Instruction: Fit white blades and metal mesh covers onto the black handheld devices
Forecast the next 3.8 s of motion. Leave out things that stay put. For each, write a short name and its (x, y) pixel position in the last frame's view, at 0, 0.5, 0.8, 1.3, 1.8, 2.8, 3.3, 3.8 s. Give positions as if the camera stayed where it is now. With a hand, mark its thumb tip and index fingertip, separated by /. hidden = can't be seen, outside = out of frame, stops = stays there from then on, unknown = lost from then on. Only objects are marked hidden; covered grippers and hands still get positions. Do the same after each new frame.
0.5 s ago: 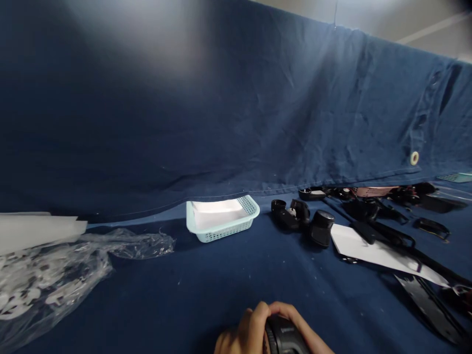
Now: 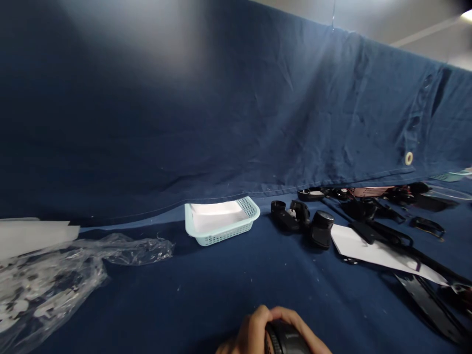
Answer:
black handheld device with metal mesh cover: (288, 339) (283, 332) outside outside outside outside outside (297, 324)

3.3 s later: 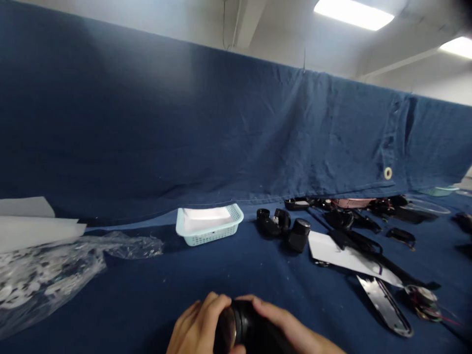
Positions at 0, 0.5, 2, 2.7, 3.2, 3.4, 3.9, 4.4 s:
black handheld device with metal mesh cover: (252, 330) (254, 302) (256, 303) (258, 307) (259, 310) (259, 309) (259, 327) (257, 334)
left hand: (234, 338)/(228, 300) (230, 317)/(230, 287) (227, 316)/(229, 289) (233, 323)/(231, 284) (232, 314)/(234, 281) (232, 317)/(235, 284) (240, 321)/(237, 282) (237, 339)/(228, 293)
right hand: (256, 300)/(236, 307) (260, 312)/(249, 270) (267, 326)/(254, 273) (257, 283)/(241, 275) (257, 282)/(244, 276) (257, 286)/(244, 275) (256, 284)/(232, 316) (258, 296)/(231, 304)

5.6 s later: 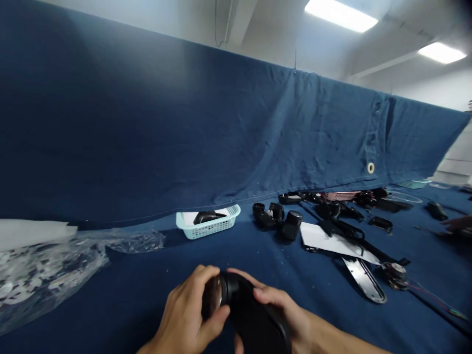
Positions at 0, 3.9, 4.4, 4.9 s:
black handheld device with metal mesh cover: (251, 311) hidden (219, 270) (212, 268)
right hand: (256, 288)/(226, 274) (262, 262)/(258, 238) (267, 260)/(260, 237) (262, 258)/(259, 235)

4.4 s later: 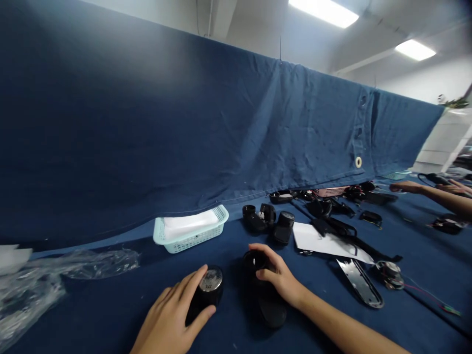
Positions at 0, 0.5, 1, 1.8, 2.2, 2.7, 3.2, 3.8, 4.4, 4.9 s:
black handheld device with metal mesh cover: (204, 293) (195, 291) (193, 302) (174, 282) (171, 316) (165, 310) (152, 316) (165, 325) (143, 350) (156, 318)
left hand: (208, 302)/(209, 266) (196, 301)/(197, 269) (183, 287)/(179, 282) (159, 300)/(191, 274) (181, 289)/(176, 290) (159, 287)/(172, 279) (153, 296)/(174, 270) (154, 292)/(169, 275) outside/(169, 296) outside/(165, 288)
right hand: (259, 274)/(250, 248) (253, 274)/(250, 245) (252, 274)/(249, 242) (258, 256)/(256, 234) (267, 245)/(267, 230) (268, 246)/(265, 233) (266, 246)/(261, 237) (265, 245)/(260, 241) (266, 249)/(260, 246) (262, 253)/(260, 248)

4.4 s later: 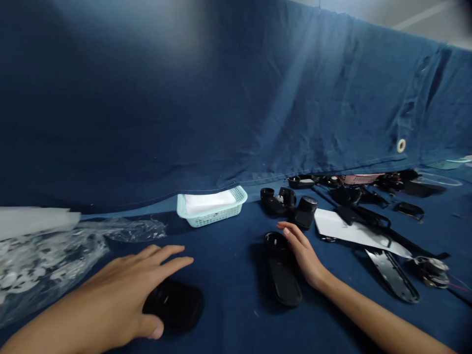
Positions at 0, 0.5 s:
black handheld device with metal mesh cover: (173, 303) (181, 278)
left hand: (149, 322)/(192, 262) (174, 319)/(188, 255)

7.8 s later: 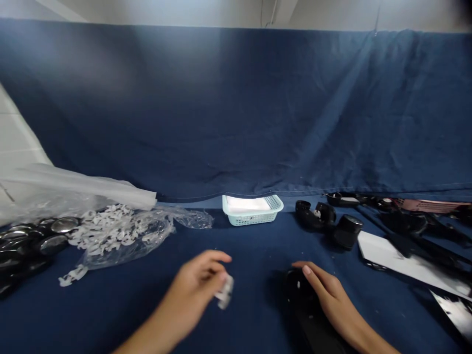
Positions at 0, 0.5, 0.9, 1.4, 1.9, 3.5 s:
white plastic blade: (225, 291) (302, 251) (290, 239) (306, 249) (311, 248) (317, 255)
left hand: (224, 266)/(225, 258) (297, 245)/(296, 236) (287, 236)/(286, 222) (290, 246)/(305, 242) (300, 249)/(306, 232) unknown
right hand: (303, 269)/(293, 265) (311, 263)/(304, 248) (300, 245)/(292, 230) (316, 255)/(304, 241) (325, 255)/(308, 239) (332, 262)/(316, 242)

